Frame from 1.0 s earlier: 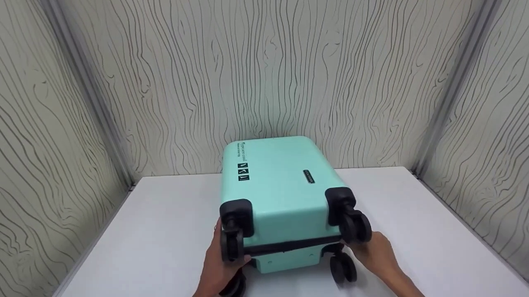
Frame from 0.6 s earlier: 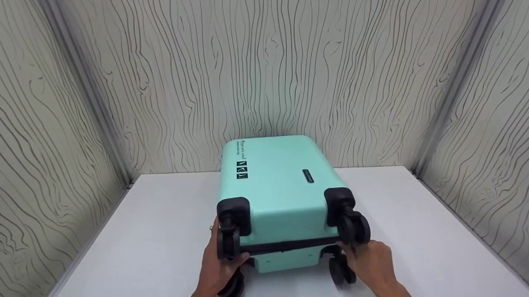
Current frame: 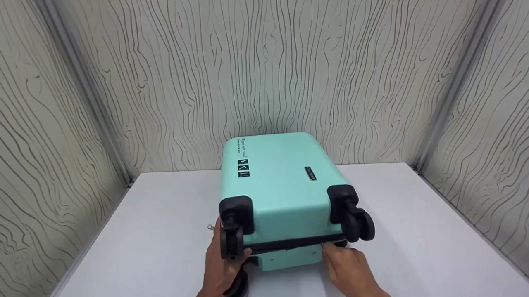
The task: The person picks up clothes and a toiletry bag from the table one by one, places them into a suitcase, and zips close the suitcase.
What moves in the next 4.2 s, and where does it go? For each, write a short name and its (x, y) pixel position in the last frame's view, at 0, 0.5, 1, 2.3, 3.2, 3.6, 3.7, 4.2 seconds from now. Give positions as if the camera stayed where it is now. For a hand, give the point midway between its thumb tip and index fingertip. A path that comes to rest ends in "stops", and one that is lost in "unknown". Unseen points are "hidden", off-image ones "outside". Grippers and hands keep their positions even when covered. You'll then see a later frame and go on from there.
left hand: (244, 236) (244, 237) (242, 237) (230, 243) (235, 256) (237, 263) (238, 265) unknown
right hand: (334, 263) (327, 266) (297, 271) (338, 215) (339, 180) stops

